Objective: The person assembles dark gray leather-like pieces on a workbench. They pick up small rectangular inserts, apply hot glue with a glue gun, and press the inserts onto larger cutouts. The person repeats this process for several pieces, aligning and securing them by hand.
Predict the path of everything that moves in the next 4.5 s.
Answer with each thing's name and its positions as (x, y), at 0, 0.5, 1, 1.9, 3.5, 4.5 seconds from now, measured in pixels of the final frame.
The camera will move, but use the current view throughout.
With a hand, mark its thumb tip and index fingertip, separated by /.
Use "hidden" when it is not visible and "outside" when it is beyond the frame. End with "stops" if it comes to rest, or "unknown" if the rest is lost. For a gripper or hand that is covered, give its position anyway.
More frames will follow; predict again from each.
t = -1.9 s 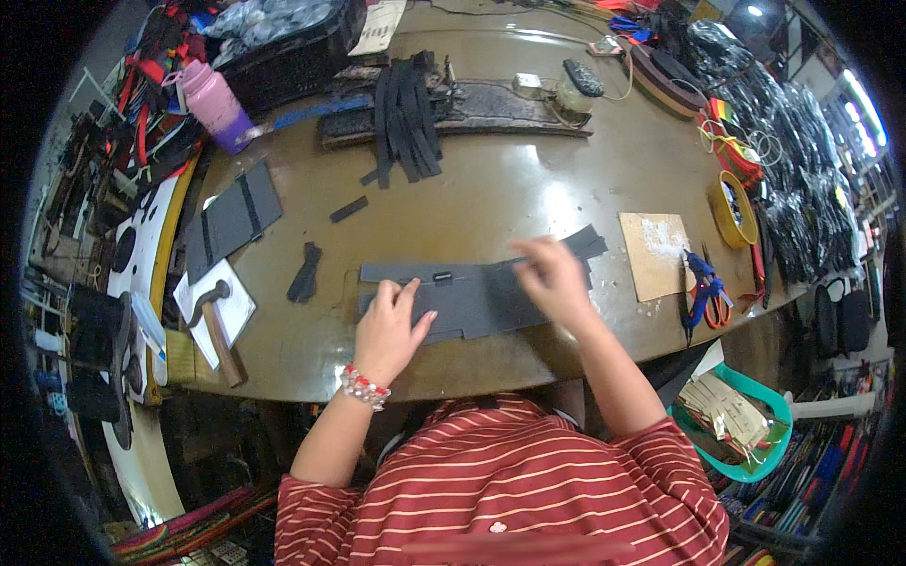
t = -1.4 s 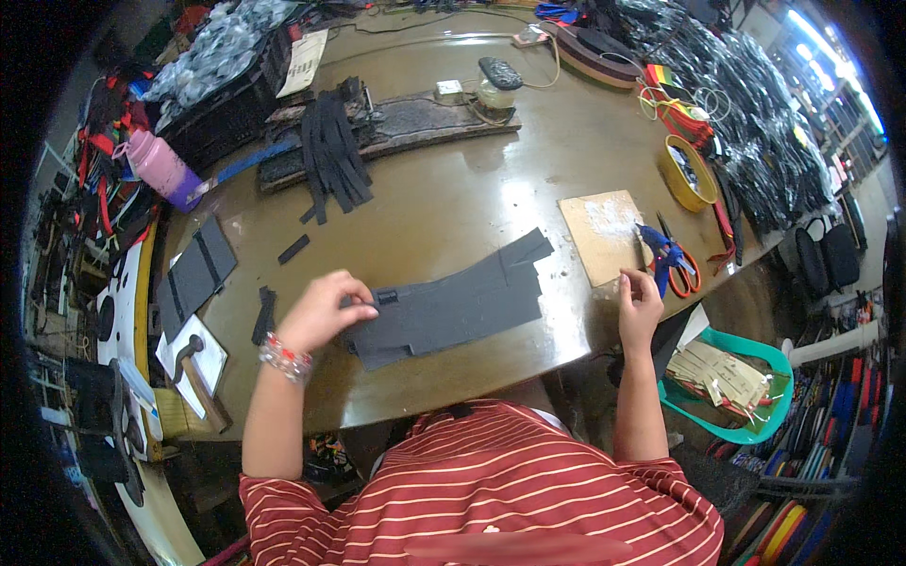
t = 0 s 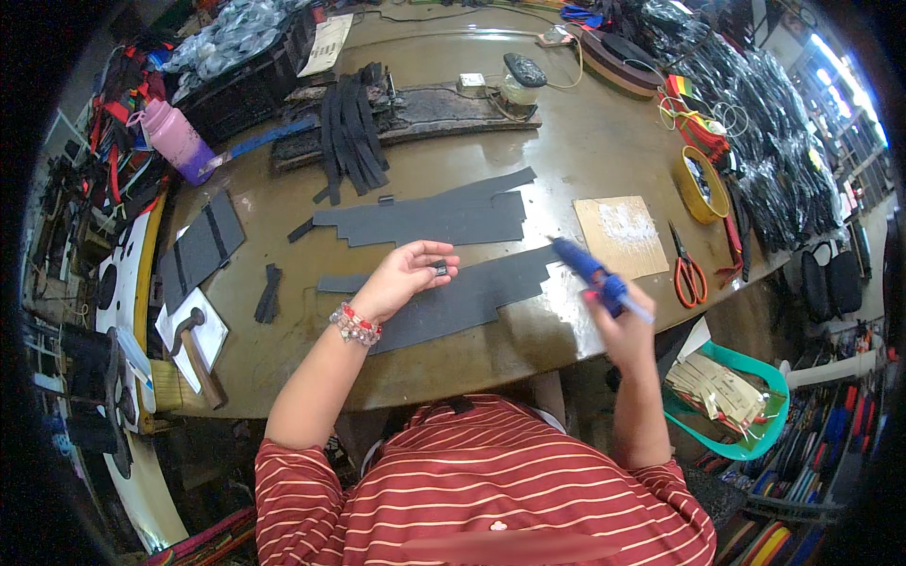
blue hot glue gun: (592, 272) (581, 255) (529, 292) (487, 299) (669, 248) (669, 248)
dark gray stepped leather cutout: (456, 300) (456, 300) (456, 300) (456, 300) (456, 300) (477, 308)
small black rectangular insert: (439, 267) (441, 270) (440, 282) (444, 283) (497, 297) (491, 271)
left hand: (439, 268)/(449, 249) (439, 272)/(442, 265) (436, 277)/(443, 261) (436, 279)/(443, 259) (483, 292)/(472, 279) (475, 307)/(472, 283)
right hand: (588, 300)/(598, 285) (568, 284)/(575, 277) (530, 320)/(539, 306) (492, 324)/(510, 314) (510, 317)/(518, 311) (498, 264)/(503, 269)

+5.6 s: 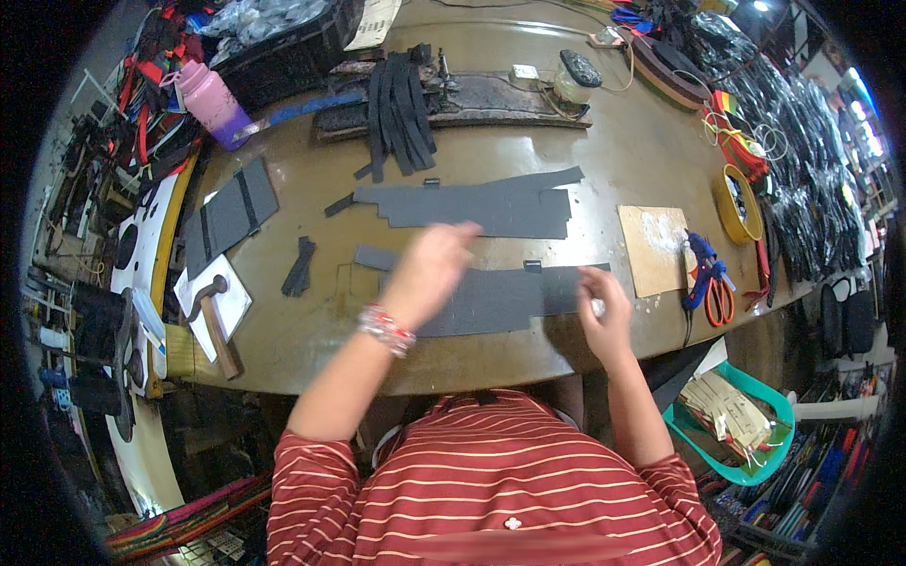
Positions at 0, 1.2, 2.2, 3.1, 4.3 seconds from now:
blue hot glue gun: (704, 265) (704, 265) (707, 222) (711, 256) (700, 287)
short black strip: hidden (326, 174) (521, 250) (526, 258) (527, 262)
left hand: (457, 253)/(464, 230) (317, 189)/(320, 183) (519, 244)/(517, 237) (518, 254)/(518, 250) (518, 263)/(520, 251)
right hand: (586, 292)/(582, 274) (637, 303)/(634, 295) (692, 239)/(709, 241) (695, 264)/(705, 271) (610, 289)/(616, 282)

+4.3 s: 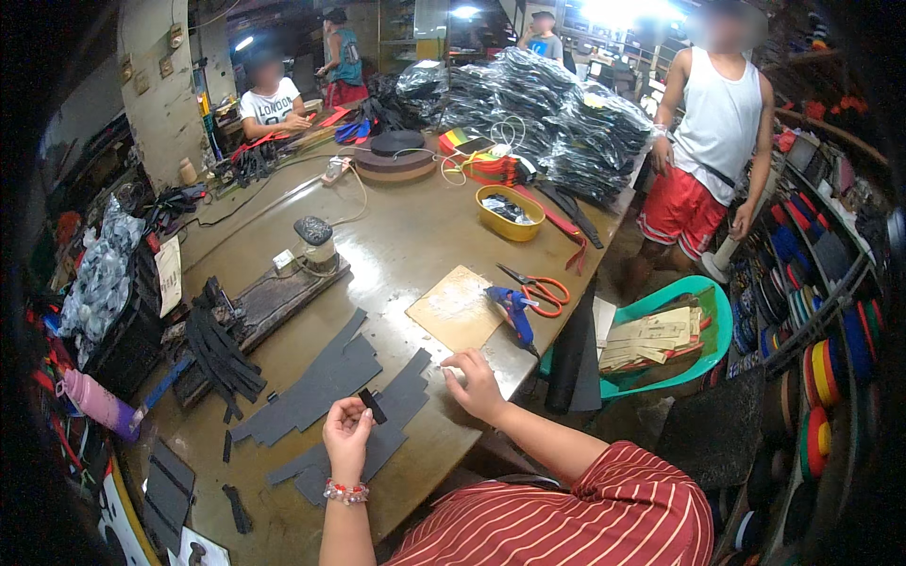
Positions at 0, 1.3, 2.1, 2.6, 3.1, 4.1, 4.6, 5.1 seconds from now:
left hand: (367, 411)/(361, 402) (371, 416)/(361, 396) (372, 418)/(364, 397) (375, 417)/(370, 397) (384, 418)/(374, 396) (384, 420)/(372, 389) stops
right hand: (447, 373)/(447, 365) (447, 369)/(445, 362) (443, 372)/(441, 366) (445, 373)/(444, 367) (446, 373)/(446, 368) (446, 374)/(445, 369) (443, 365)/(439, 357) (705, 564)/outside

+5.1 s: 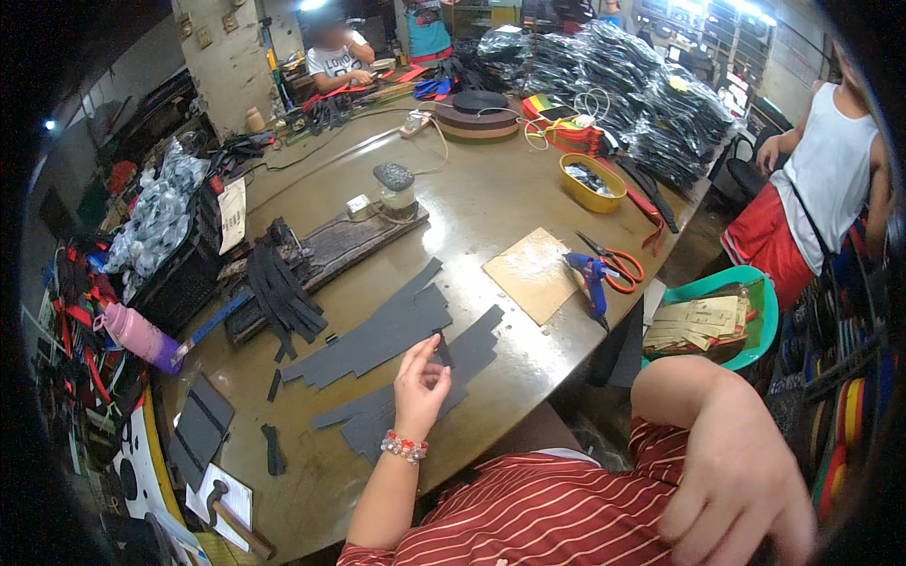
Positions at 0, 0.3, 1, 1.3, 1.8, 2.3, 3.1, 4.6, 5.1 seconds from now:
right hand: (752, 555)/(735, 557) (576, 522)/(534, 518) (454, 479)/(429, 471) (460, 379)/(450, 358) (454, 362)/(456, 364) (453, 367)/(461, 369) (483, 329)/(484, 333) (500, 206)/(478, 181) (503, 320)/(501, 313)

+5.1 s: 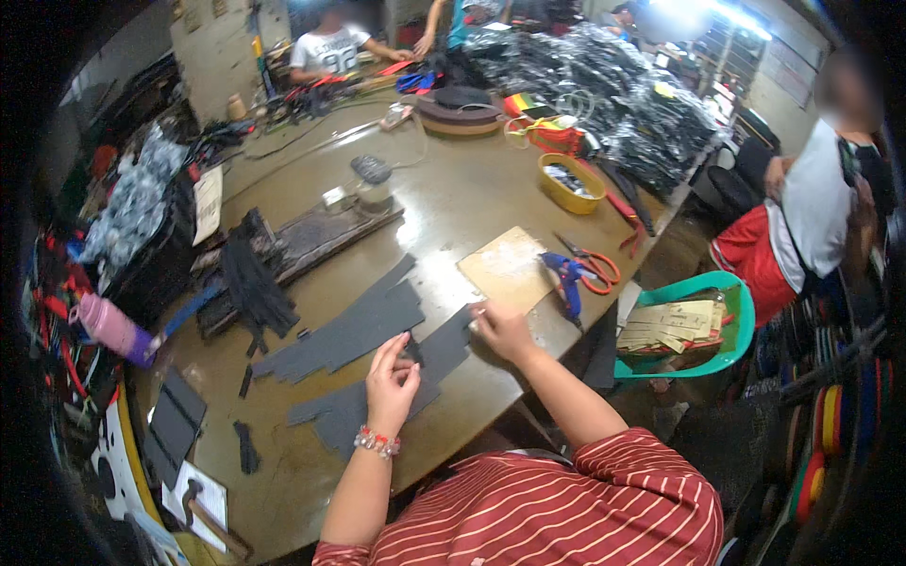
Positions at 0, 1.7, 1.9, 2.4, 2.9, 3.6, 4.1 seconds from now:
blue hot glue gun: (565, 276) (565, 276) (565, 276) (565, 276) (565, 276) (565, 276) (571, 237)
right hand: (476, 318)/(475, 311) outside outside (529, 456)/(535, 434) (642, 191)/(607, 229) (607, 269)/(593, 306) (564, 252)/(575, 248)

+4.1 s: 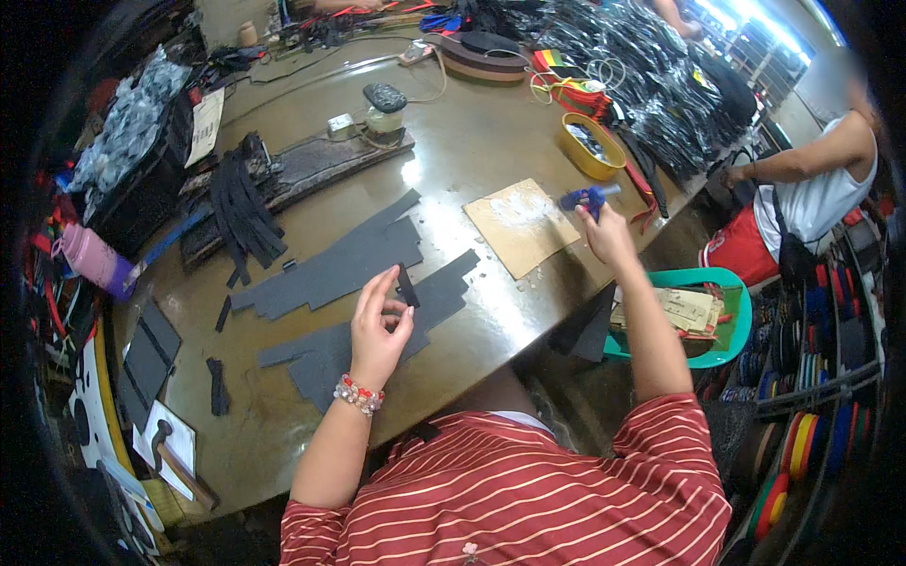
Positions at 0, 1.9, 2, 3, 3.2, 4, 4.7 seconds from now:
blue hot glue gun: (586, 200) (576, 233) stops
dark gray stepped leather cutout: (354, 344) (354, 344) (354, 344) (354, 344) (382, 339) (401, 359) (405, 356)
short black strip: (406, 286) (424, 291) (430, 292) (469, 307) (491, 287) (426, 296) (432, 296)
left hand: (407, 311)/(398, 268) (422, 319)/(413, 270) (427, 322)/(415, 271) (449, 338)/(441, 283) (407, 333)/(410, 296) (412, 320)/(417, 295) (409, 321)/(416, 291)
right hand: (576, 214)/(588, 212) (571, 240)/(588, 238) (576, 253)/(598, 248) (480, 300)/(473, 302) (494, 285)/(493, 288) (433, 301)/(439, 295) (467, 307)/(455, 297)

